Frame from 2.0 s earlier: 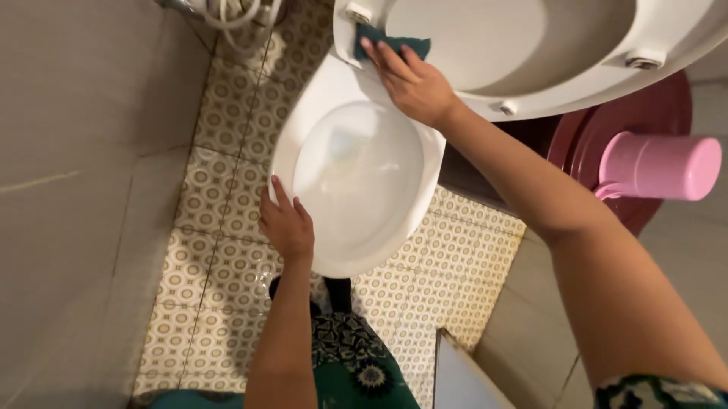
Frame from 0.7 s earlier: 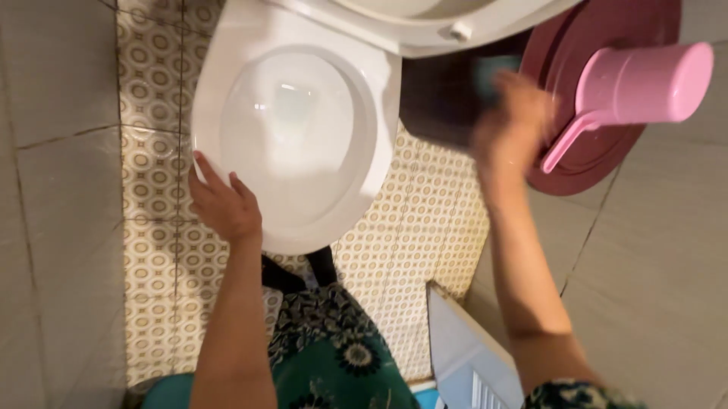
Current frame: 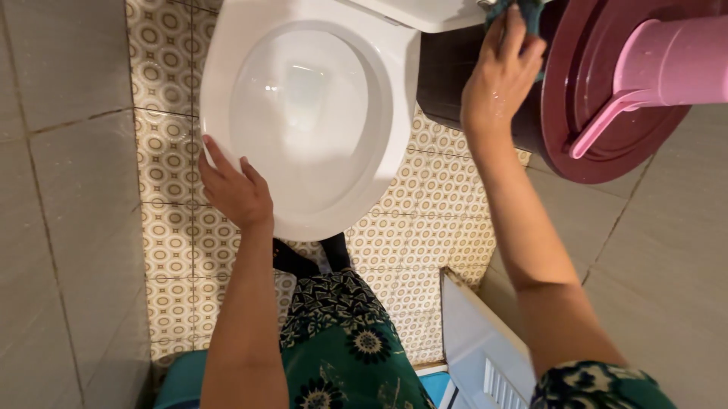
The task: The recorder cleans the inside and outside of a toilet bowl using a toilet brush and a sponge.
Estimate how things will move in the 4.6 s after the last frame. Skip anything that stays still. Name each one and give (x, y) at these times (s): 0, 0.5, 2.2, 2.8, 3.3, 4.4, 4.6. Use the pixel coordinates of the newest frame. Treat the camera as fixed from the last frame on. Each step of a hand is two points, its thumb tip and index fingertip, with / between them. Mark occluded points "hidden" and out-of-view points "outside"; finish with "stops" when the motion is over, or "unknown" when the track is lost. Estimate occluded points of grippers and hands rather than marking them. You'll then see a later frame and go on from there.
dark green scouring sponge: (518, 16) (409, 48) hidden (352, 216) (385, 101) (439, 62) (397, 35)
left hand: (243, 158)/(202, 134) (240, 157)/(200, 134) (240, 154)/(197, 137) (185, 272)/(178, 248) (235, 177)/(213, 170) (218, 160)/(214, 152) (219, 161)/(213, 151)
right hand: (495, 42)/(507, 14) (430, 55)/(421, 30) unknown

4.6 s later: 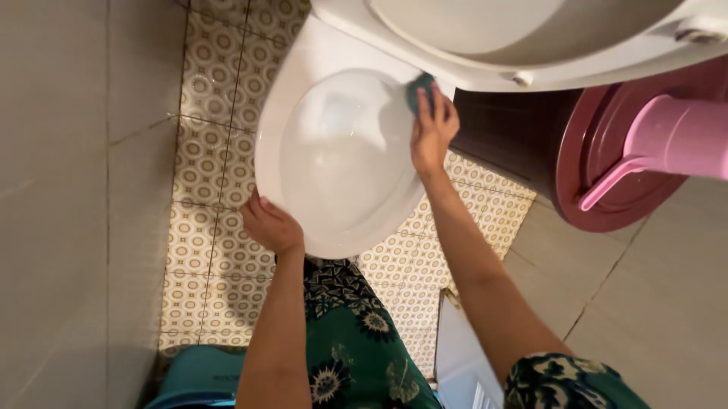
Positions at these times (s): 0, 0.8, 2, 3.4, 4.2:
dark green scouring sponge: (422, 94) (634, 153) outside hidden (551, 231)
white toilet seat ring: (523, 28) (523, 28) (523, 28) (523, 28) (462, 7)
left hand: (260, 198)/(253, 187) (258, 206)/(251, 196) (260, 205)/(252, 196) (264, 200)/(254, 190) outside
right hand: (420, 123)/(424, 96) (592, 165)/(644, 160) outside unknown

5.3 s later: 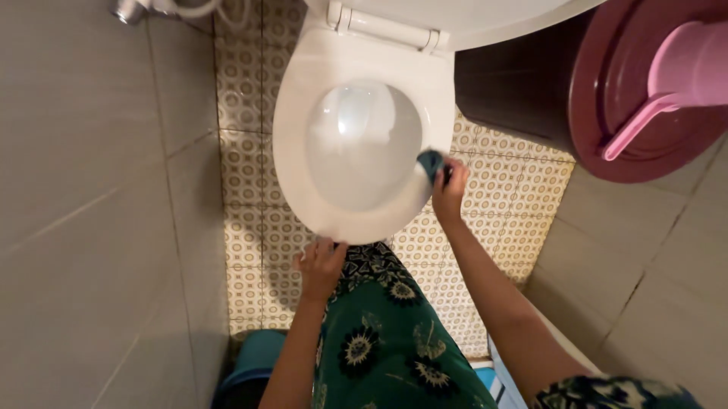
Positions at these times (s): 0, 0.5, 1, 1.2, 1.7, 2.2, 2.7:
dark green scouring sponge: (433, 166) (435, 124) (365, 53) (272, 85) (358, 100) (437, 114) (338, 247)
left hand: (336, 247)/(342, 244) (336, 244)/(337, 245) (336, 244)/(335, 245) (336, 241)/(333, 243) (309, 260)/(299, 252) (309, 242)/(301, 231) (277, 231)/(270, 218)
right hand: (441, 171)/(445, 160) (446, 131)/(441, 112) (364, 73)/(376, 45) (296, 108)/(280, 89) (408, 230)/(395, 228) (451, 134)/(441, 112) (349, 263)/(335, 253)

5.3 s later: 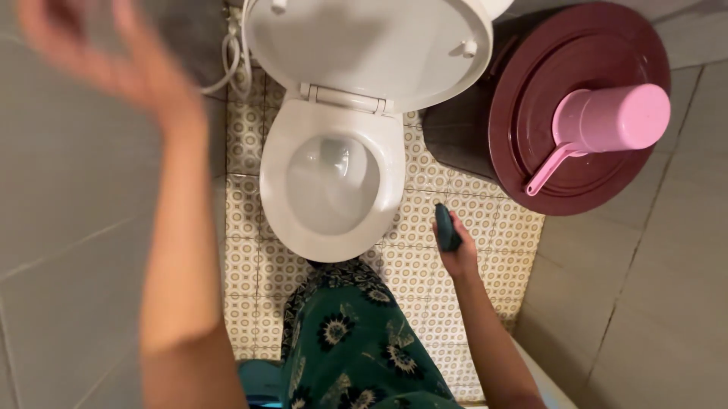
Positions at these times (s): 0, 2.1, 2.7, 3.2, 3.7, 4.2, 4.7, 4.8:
dark green scouring sponge: (446, 228) (292, 226) (294, 225) (288, 229) (286, 229) (289, 227) stops
white toilet lid: (370, 43) (370, 43) (370, 43) (370, 43) (370, 43) (370, 43) (415, 96) (397, 106)
left hand: (136, 14)/outside (283, 218)/(281, 215) (285, 216)/(282, 213) (280, 219)/(278, 216) (279, 220)/(279, 218) (282, 219)/(280, 217) stops
right hand: (458, 221)/(450, 211) (532, 43)/(539, 36) unknown

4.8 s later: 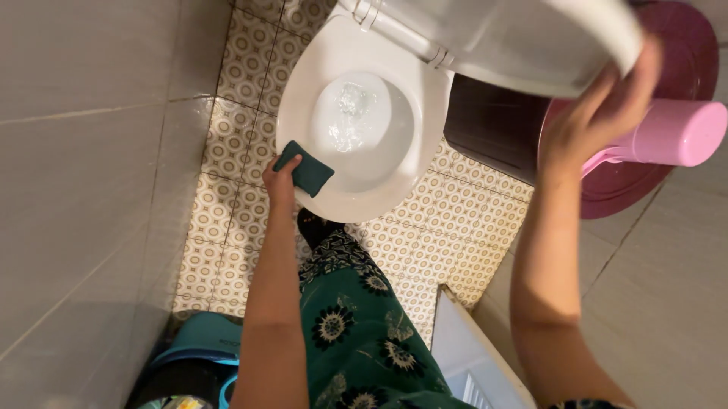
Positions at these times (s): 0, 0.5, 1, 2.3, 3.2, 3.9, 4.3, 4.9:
dark green scouring sponge: (305, 169) (270, 162) (252, 149) outside outside outside outside outside
white toilet lid: (518, 36) (380, 125) (355, 125) (348, 103) stops
left hand: (298, 155)/(293, 152) (287, 155)/(287, 150) (260, 143)/(252, 141) (244, 81)/(248, 90) (248, 86)/(251, 95) stops
right hand: (614, 61)/(630, 35) (440, 211)/(432, 206) (380, 225)/(374, 210) outside outside outside outside outside

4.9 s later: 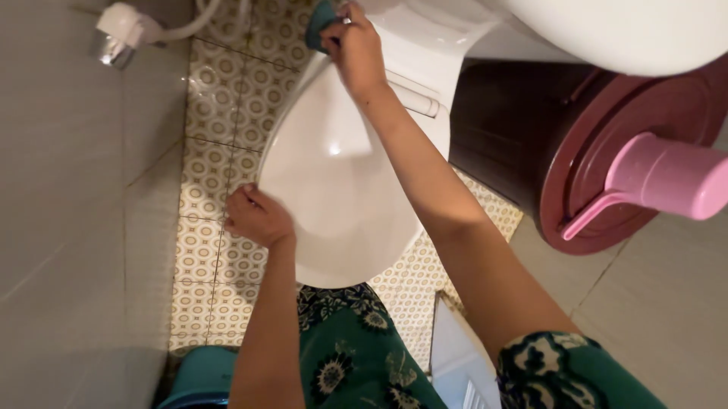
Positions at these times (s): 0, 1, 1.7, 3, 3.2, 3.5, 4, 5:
dark green scouring sponge: (323, 26) (423, 59) (540, 123) outside outside outside outside hidden
left hand: (250, 185)/(253, 187) (247, 181)/(253, 183) (256, 182)/(260, 184) (265, 179)/(263, 180) stops
right hand: (336, 42)/(333, 35) (435, 67)/(433, 58) (526, 120)/(532, 118) outside outside outside outside unknown

